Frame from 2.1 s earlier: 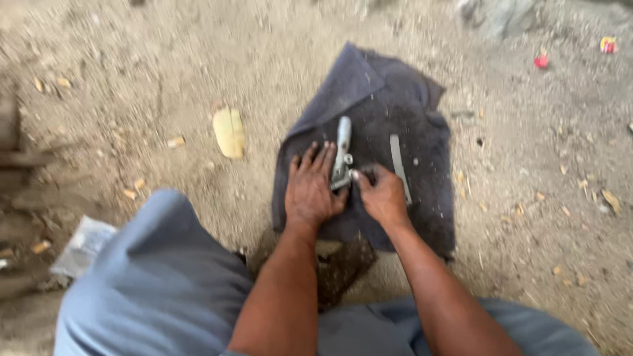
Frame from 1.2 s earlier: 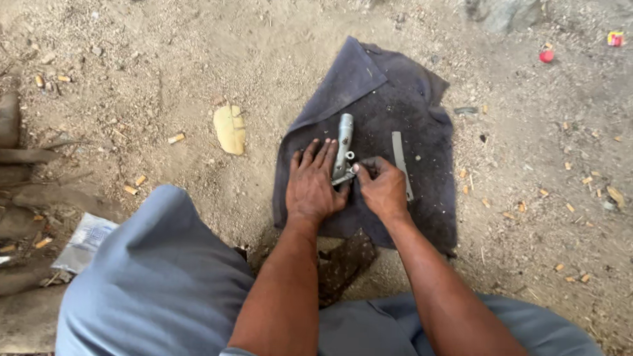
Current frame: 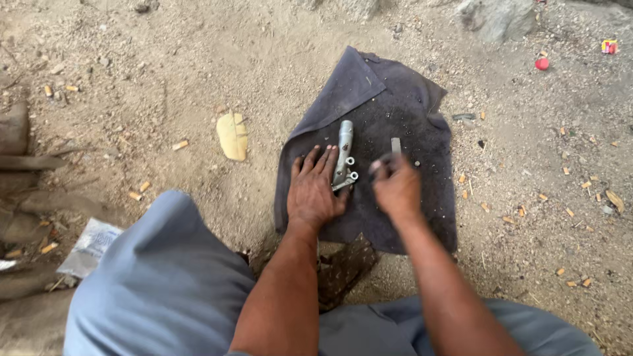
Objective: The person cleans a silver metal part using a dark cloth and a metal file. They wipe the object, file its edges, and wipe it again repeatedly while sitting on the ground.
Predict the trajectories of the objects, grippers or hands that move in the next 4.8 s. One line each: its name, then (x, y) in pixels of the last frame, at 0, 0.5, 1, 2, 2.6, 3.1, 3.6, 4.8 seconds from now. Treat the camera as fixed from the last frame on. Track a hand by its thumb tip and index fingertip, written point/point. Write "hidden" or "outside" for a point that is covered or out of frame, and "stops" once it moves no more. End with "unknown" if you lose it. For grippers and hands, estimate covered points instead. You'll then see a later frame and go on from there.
silver metal pipe housing: (344, 158) (380, 135) (326, 87) (433, 131) (413, 130) (421, 131) (375, 99) (395, 132)
dirty brown rag: (344, 269) (344, 269) (344, 269) (519, 122) (556, 113) (536, 115) (430, 229) (435, 219)
small dark folded sandpaper piece: (383, 164) hidden hidden hidden hidden hidden (452, 152) hidden
left hand: (346, 189)/(335, 145) (378, 177)/(364, 102) (334, 72)/(338, 58) (451, 130)/(437, 136) (399, 100)/(417, 127) (416, 98)/(424, 134) (337, 64)/(388, 70) (370, 100)/(411, 109)
right hand: (377, 165)/(381, 161) (384, 150)/(377, 139) (331, 232)/(338, 220) (519, 108)/(532, 101) (543, 101)/(559, 87) (529, 112)/(525, 107) (427, 160)/(447, 147) (446, 146)/(446, 127)

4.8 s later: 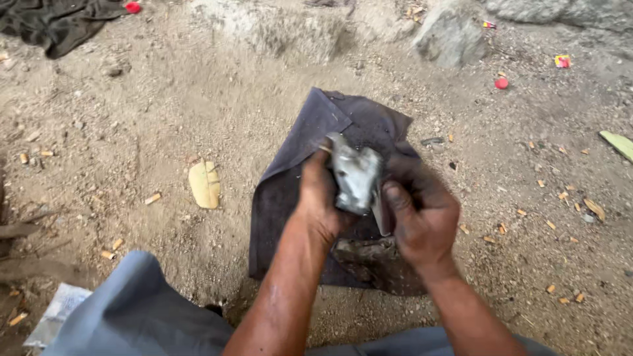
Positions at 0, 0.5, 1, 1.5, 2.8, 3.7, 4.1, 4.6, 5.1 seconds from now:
silver metal pipe housing: (353, 174) (366, 165) (359, 167) (353, 176) (351, 175) (355, 177) (353, 177) (351, 178) (351, 173)
small dark folded sandpaper piece: hidden (395, 193) (385, 194) (374, 202) (385, 187) (391, 185) (370, 193) (367, 195) (367, 205)
left hand: (326, 145)/(365, 151) (325, 133)/(356, 136) (343, 148)/(358, 143) (340, 155)/(353, 152) (336, 155)/(348, 154) (337, 156)/(349, 154) (335, 159)/(347, 155) (334, 155)/(348, 154) (332, 154)/(345, 149)
right hand: (391, 190)/(392, 170) (407, 162)/(398, 155) (358, 184)/(364, 180) (351, 195)/(362, 187) (367, 174)/(370, 177) (370, 175)/(384, 176) (377, 164)/(384, 162) (370, 168)/(374, 163) (347, 207)/(356, 194)

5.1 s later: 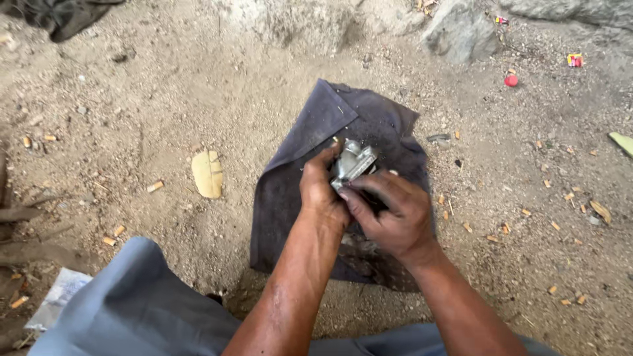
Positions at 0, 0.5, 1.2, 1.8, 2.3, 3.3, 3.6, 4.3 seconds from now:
silver metal pipe housing: (352, 163) (352, 162) (355, 163) (356, 160) (372, 175) (366, 161) (376, 171) (365, 144)
small dark folded sandpaper piece: (368, 196) (367, 182) (376, 181) (378, 180) (412, 169) (421, 163) (416, 166) (433, 143)
left hand: (333, 144)/(347, 139) (334, 144)/(348, 140) (343, 136)/(359, 135) (347, 131)/(362, 129) (368, 147)/(373, 144) (360, 135)/(368, 131) (374, 142)/(377, 129) (358, 135)/(361, 102)
right hand: (347, 197)/(357, 184) (377, 159)/(379, 154) (393, 165)/(394, 160) (395, 168)/(398, 159) (391, 170)/(396, 158) (402, 168)/(404, 153) (394, 170)/(402, 157) (433, 154)/(437, 147)

